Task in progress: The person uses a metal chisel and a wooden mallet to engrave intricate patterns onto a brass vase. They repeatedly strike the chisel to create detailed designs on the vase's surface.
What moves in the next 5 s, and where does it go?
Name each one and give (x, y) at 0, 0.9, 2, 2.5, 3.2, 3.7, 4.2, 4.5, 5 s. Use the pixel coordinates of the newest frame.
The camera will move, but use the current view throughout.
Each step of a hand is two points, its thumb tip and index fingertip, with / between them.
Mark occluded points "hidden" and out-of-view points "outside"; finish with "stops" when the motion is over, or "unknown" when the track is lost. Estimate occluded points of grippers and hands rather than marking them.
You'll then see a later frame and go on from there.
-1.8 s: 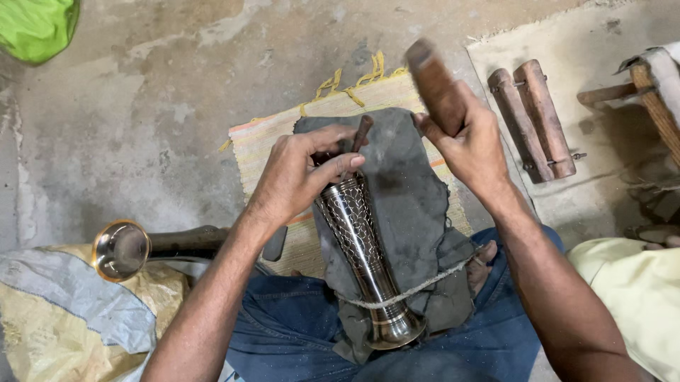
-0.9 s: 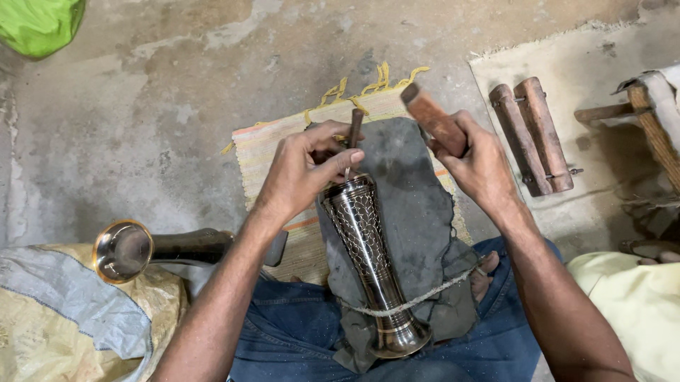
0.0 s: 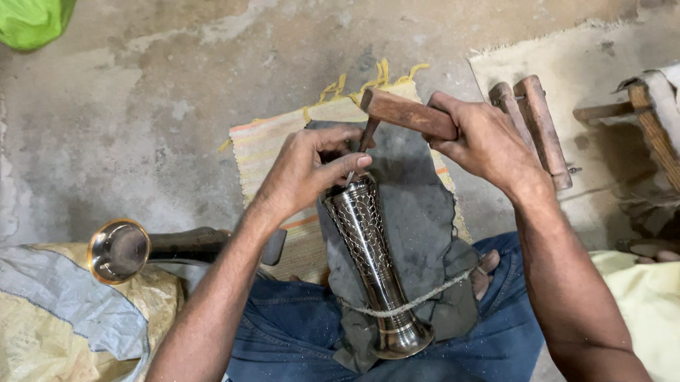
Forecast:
metal chisel: (362, 147) (352, 137) (343, 144) (347, 146) (331, 143) (344, 146) (301, 143) (276, 142) (368, 126)
wooden block mallet: (412, 115) (405, 85) (415, 114) (398, 111) (371, 91) (391, 75) (381, 125) (305, 130) (371, 89)
left hand: (369, 159)/(366, 134) (356, 154)/(356, 133) (347, 162)/(352, 140) (348, 163)/(352, 140) (337, 157)/(334, 133) (342, 164)/(339, 140) (339, 176)/(343, 163) (283, 140)/(280, 126) (373, 140)/(369, 118)
right hand: (431, 143)/(435, 117) (424, 121)/(427, 94) (427, 136)/(428, 106) (423, 135)/(425, 113) (400, 107)/(392, 83) (412, 117)/(416, 89) (420, 126)/(415, 100) (330, 160)/(333, 122) (368, 137)/(374, 104)

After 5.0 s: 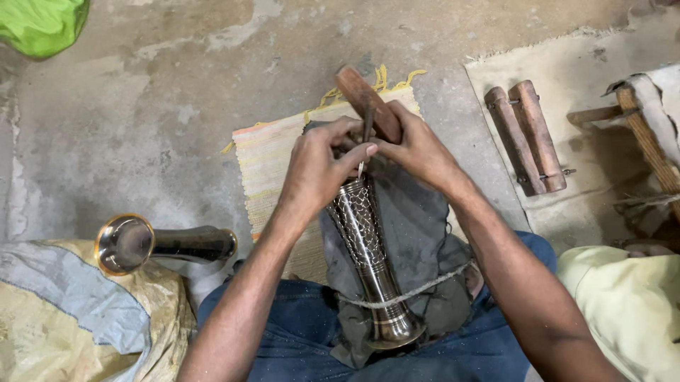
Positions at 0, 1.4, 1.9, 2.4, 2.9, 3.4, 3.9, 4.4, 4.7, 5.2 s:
metal chisel: (365, 138) (365, 140) (364, 143) (379, 150) (361, 140) (367, 147) (356, 147) (350, 143) (358, 145) (361, 153)
wooden block mallet: (369, 104) (413, 96) (400, 120) (442, 117) (435, 127) (413, 125) (401, 87) (392, 92) (424, 93) (411, 128)
left hand: (370, 150)/(366, 130) (371, 151)/(365, 135) (371, 156)/(369, 139) (380, 167)/(384, 139) (367, 153)/(369, 137) (369, 163)/(372, 140) (361, 158)/(361, 137) (356, 156)/(354, 137) (360, 159)/(360, 138) (364, 170)/(365, 146)
right hand: (366, 149)/(371, 117) (416, 145)/(409, 118) (414, 148)/(409, 122) (423, 159)/(430, 144) (427, 153)/(443, 140) (422, 145)/(429, 129) (404, 128)/(410, 105) (411, 130)/(411, 101) (412, 134)/(418, 106) (422, 140)/(431, 123)

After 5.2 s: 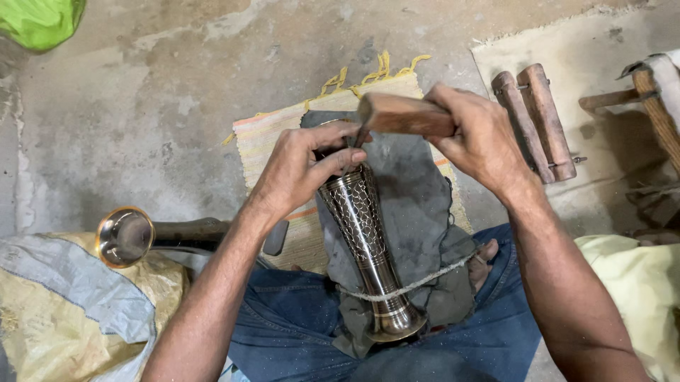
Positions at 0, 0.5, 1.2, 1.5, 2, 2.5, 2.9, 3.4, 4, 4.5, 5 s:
metal chisel: (358, 143) (349, 130) (354, 135) (342, 133) (334, 134) (344, 146) (323, 139) (337, 141) (334, 142) (322, 142) (317, 150)
wooden block mallet: (410, 116) (435, 109) (426, 77) (391, 96) (378, 73) (390, 109) (409, 101) (407, 87) (378, 104) (366, 78) (362, 80)
left hand: (360, 162)/(362, 136) (349, 148)/(353, 127) (355, 155)/(358, 134) (347, 146)/(351, 128) (340, 148)/(341, 132) (344, 163)/(349, 142) (327, 156)/(332, 138) (334, 161)/(343, 138) (334, 160)/(338, 136) (327, 156)/(330, 136) (324, 168)/(327, 146)
right hand: (423, 128)/(432, 110) (436, 133)/(448, 116) (425, 123)/(432, 104) (412, 114)/(411, 85) (405, 110)/(402, 88) (412, 115)/(413, 90) (421, 117)/(430, 100) (412, 112)/(425, 96) (405, 115)/(402, 81) (398, 109)/(392, 88) (388, 110)/(392, 83)

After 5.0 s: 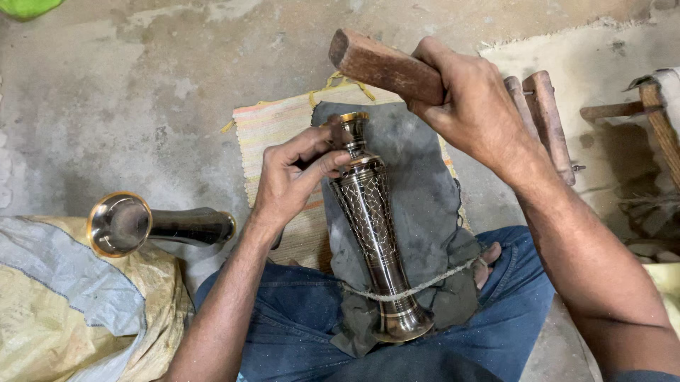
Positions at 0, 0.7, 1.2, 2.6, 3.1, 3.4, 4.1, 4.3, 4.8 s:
metal chisel: (336, 138) (272, 140) (373, 111) (371, 111) (378, 118) (386, 121) (378, 115) (377, 117) (369, 112)
wooden block mallet: (390, 69) (318, 100) (399, 80) (420, 66) (420, 96) (434, 109) (450, 97) (429, 110) (429, 72)
engraved brass vase: (374, 236) (373, 225) (366, 227) stops
left hand: (343, 157)/(345, 135) (279, 141)/(278, 130) (377, 126)/(373, 102) (378, 126)/(375, 104) (382, 137)/(380, 110) (383, 144)/(379, 118) (378, 135)/(384, 109) (377, 137)/(383, 112) (374, 126)/(374, 105)
right hand: (412, 103)/(421, 75) (336, 136)/(347, 106) (397, 128)/(414, 94) (422, 117)/(423, 93) (430, 121)/(430, 99) (437, 132)/(451, 117) (434, 125)/(452, 106) (438, 131)/(452, 114) (426, 122)/(428, 92)

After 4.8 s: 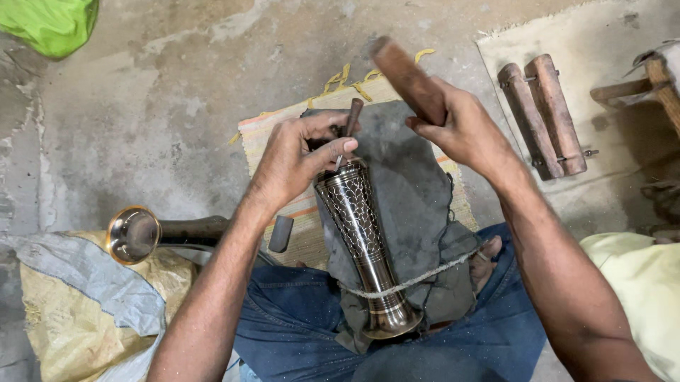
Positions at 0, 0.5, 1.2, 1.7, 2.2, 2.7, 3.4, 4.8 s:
metal chisel: (348, 131) (335, 129) (339, 134) (344, 137) (341, 145) (325, 139) (316, 144) (360, 122)
wooden block mallet: (411, 83) (378, 90) (388, 78) (404, 120) (395, 116) (375, 78) (358, 92) (383, 89)
left hand: (353, 144)/(354, 123) (343, 141)/(339, 119) (343, 150)/(346, 130) (342, 157)/(346, 134) (342, 163)/(348, 138) (330, 154)/(333, 132) (321, 155)/(320, 131) (364, 136)/(366, 116)
right hand: (413, 132)/(413, 102) (403, 113)/(402, 89) (398, 120)/(395, 86) (420, 133)/(426, 111) (411, 122)/(421, 114) (398, 113)/(394, 92) (391, 99)/(390, 76) (380, 134)/(396, 101)

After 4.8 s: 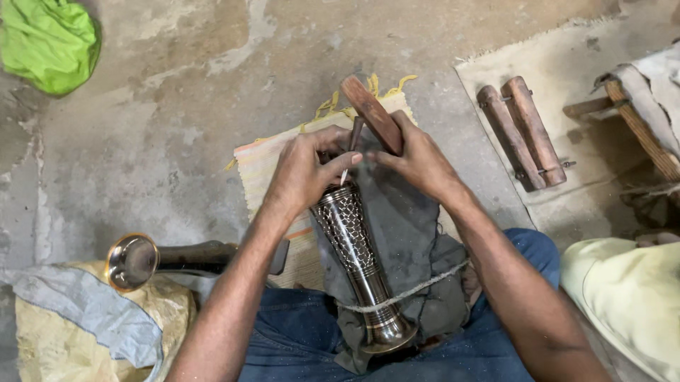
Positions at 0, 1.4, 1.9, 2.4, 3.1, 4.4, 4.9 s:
metal chisel: (352, 146) (348, 148) (351, 150) (362, 151) (353, 152) (350, 157) (338, 149)
wooden block mallet: (373, 115) (393, 100) (390, 122) (415, 137) (407, 133) (403, 132) (417, 129)
left hand: (356, 159)/(357, 141) (354, 158)/(348, 138) (358, 162)/(359, 142) (365, 171)/(368, 149) (356, 168)/(362, 144) (353, 176)/(356, 152) (341, 165)/(345, 143)
right hand: (372, 156)/(386, 125) (399, 135)/(395, 106) (405, 146)/(404, 130) (425, 159)/(430, 144) (419, 157)/(422, 134) (411, 144)/(418, 133) (420, 151)/(432, 134)

